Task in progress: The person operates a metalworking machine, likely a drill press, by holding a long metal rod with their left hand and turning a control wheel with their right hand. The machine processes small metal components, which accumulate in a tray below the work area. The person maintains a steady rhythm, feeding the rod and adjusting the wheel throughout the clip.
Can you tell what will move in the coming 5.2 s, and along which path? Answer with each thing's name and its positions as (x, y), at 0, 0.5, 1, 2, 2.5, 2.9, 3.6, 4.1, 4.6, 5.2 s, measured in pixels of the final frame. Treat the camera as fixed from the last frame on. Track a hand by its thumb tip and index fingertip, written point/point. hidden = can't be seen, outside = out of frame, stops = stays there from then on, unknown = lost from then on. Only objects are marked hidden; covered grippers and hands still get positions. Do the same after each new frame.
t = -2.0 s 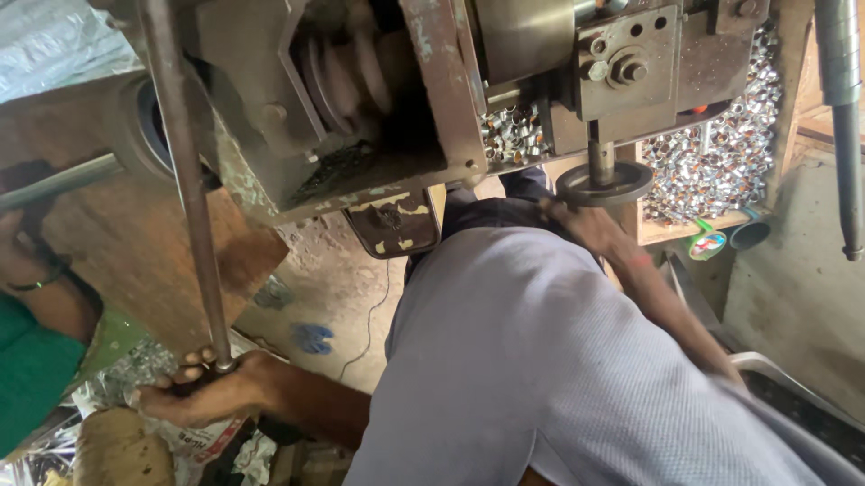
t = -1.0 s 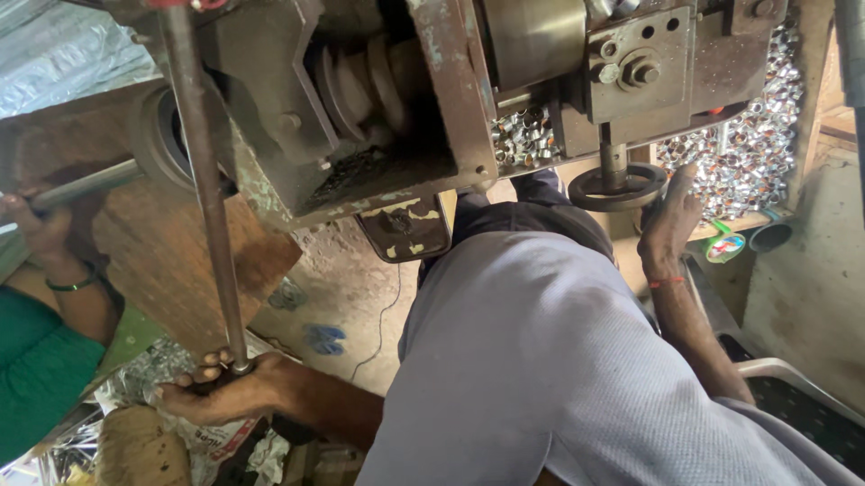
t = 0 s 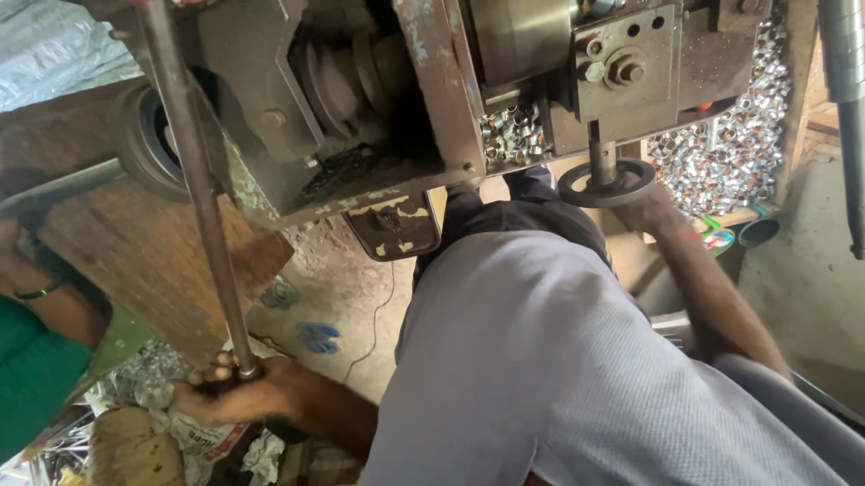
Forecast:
long metal lever rod: (201, 189) (201, 190) (202, 188) (196, 183) (204, 171) (227, 145) (242, 101) (224, 86) (206, 90) (198, 87)
round metal handwheel: (605, 182) (613, 186) (612, 186) (611, 174) (608, 162) (586, 160) (571, 275) stops
left hand: (170, 390)/(189, 382) (151, 400)/(177, 387) (152, 398)/(185, 384) (151, 390)/(178, 375) (178, 368)/(199, 353) (246, 284)/(259, 284) (286, 223)/(261, 204) (271, 211)/(248, 196) (272, 217)/(245, 197) (280, 216)/(249, 198)
right hand: (593, 195)/(586, 186) (625, 196)/(614, 194) (677, 169)/(630, 184) (650, 188)/(637, 197) (615, 202)/(596, 196) (605, 168)/(627, 164) outside outside outside outside

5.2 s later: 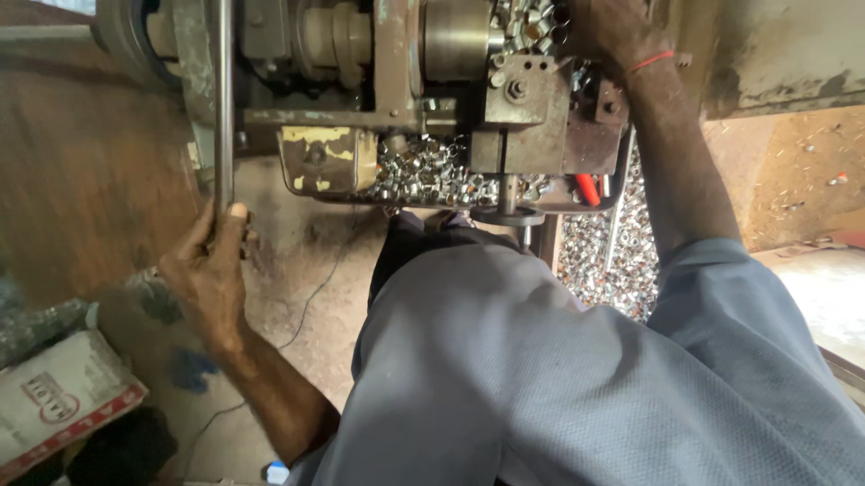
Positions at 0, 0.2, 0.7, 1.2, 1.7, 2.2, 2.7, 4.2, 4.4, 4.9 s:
long metal lever rod: (224, 88) (225, 88) (225, 97) (226, 102) (220, 103) (217, 103) (221, 109) (226, 141) (232, 148) (240, 158)
left hand: (240, 215)/(217, 194) (240, 213)/(218, 191) (241, 214)/(216, 193) (242, 215)/(217, 193) (237, 217)/(212, 195) (238, 220)/(213, 202) (239, 221)/(213, 206) (247, 234)/(224, 217) (252, 233)/(230, 216) (252, 235)/(235, 220)
right hand: (560, 57)/(570, 16) (550, 48)/(561, 18) (548, 42)/(559, 22) (543, 47)/(554, 26) (541, 35)/(553, 32) (529, 34)/(548, 22) (522, 24)/(535, 32) (512, 37)/(516, 36) (510, 39)/(513, 37) (562, 40)/(564, 35)

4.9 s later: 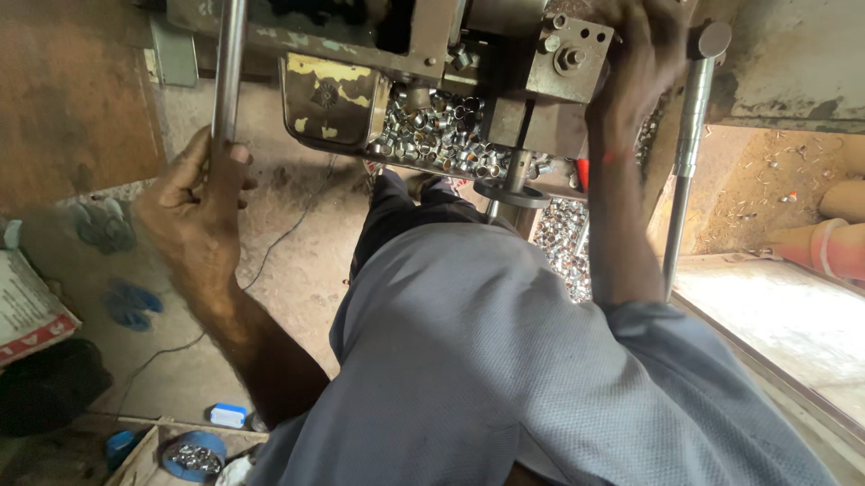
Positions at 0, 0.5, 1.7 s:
long metal lever rod: (231, 45) (208, 30) (266, 45)
round metal handwheel: (511, 193) (485, 199) hidden
left hand: (232, 146)/(212, 123) (205, 155)/(195, 124) (259, 201)/(245, 163)
right hand: (622, 13)/(625, 8) (441, 172)/(435, 158) (470, 76)/(467, 59)

